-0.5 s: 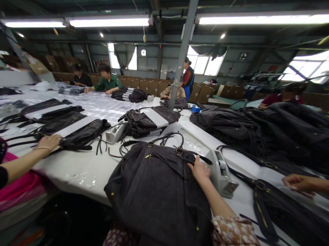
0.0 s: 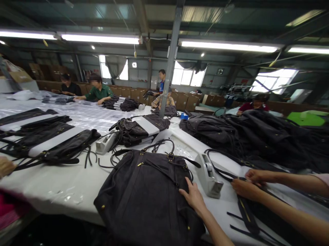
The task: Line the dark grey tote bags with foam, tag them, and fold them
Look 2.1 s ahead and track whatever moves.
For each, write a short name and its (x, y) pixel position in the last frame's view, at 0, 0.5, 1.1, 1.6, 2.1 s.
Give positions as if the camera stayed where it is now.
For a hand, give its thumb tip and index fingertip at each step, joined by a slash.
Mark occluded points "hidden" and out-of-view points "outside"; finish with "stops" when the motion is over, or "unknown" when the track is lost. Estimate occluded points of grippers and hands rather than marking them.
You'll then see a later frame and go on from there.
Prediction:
dark grey tote bag: (149, 197) (149, 187) (155, 174) (148, 167) (148, 168)
right hand: (182, 189)/(186, 178) (187, 175)/(186, 169) (168, 152)/(173, 157) (167, 163)/(164, 160) (168, 170)/(165, 165)

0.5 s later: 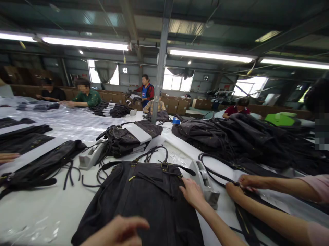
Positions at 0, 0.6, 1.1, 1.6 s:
dark grey tote bag: (141, 204) (149, 186) (140, 180) (139, 182)
left hand: (139, 208)/(145, 198) (141, 161)/(138, 162) (140, 161)/(140, 159) (141, 159)/(139, 163)
right hand: (181, 185)/(180, 179) (161, 160)/(166, 165) (161, 174)/(157, 170) (161, 183)/(158, 177)

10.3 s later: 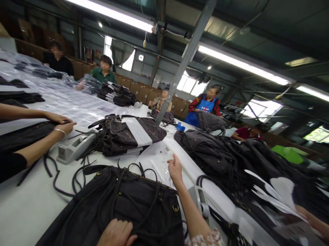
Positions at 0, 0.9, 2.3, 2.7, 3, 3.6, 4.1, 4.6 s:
dark grey tote bag: (123, 210) (117, 233) (143, 202) (138, 192) (140, 185) (140, 184) (144, 182) (146, 183)
small white tag: hidden (173, 244) (161, 212) (155, 168) (160, 145) (158, 143) (160, 141) (160, 144)
left hand: (133, 232)/(129, 232) (130, 239)/(127, 233) (166, 138)/(164, 141) (168, 145)/(167, 147) (164, 146)/(160, 144) (164, 145)/(161, 146) (166, 137)/(163, 139) (165, 140)/(163, 142)
right hand: (170, 159)/(170, 154) outside (166, 217)/(161, 227) (159, 168)/(157, 174) (162, 149)/(159, 152) (161, 154)/(160, 149) (166, 139)/(162, 143) (163, 140)/(162, 146)

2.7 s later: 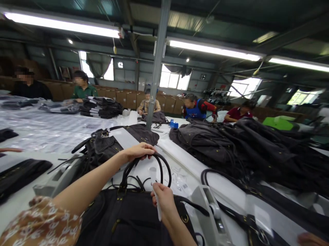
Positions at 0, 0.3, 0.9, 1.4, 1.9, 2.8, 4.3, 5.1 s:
dark grey tote bag: (131, 220) (135, 208) (134, 207) (139, 204) (139, 205) (139, 208) outside outside
small white tag: (154, 178) (154, 151) (151, 149) (153, 147) (153, 150) (153, 149) (149, 155) (149, 155)
left hand: (157, 152)/(157, 154) (154, 154)/(150, 152) (153, 152)/(151, 154) (153, 144)/(151, 147) (152, 148)/(151, 150) (155, 147)/(153, 149) outside outside
right hand: (153, 180)/(153, 188) (152, 158)/(151, 161) (151, 166)/(150, 159) (152, 147)/(151, 151) (151, 148)/(151, 155) (154, 149)/(155, 146) (164, 193)/(162, 186) (132, 179)/(138, 173)

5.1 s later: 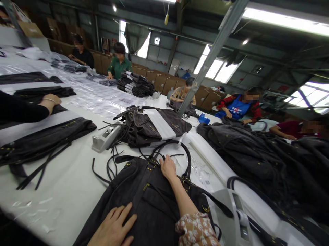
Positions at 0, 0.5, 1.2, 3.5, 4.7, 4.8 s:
dark grey tote bag: (147, 208) (143, 204) (149, 244) outside (150, 196) (148, 195)
left hand: (127, 234)/(137, 216) (126, 234)/(138, 215) (129, 235)/(136, 217) outside (162, 201)/(166, 186) (161, 200)/(166, 186)

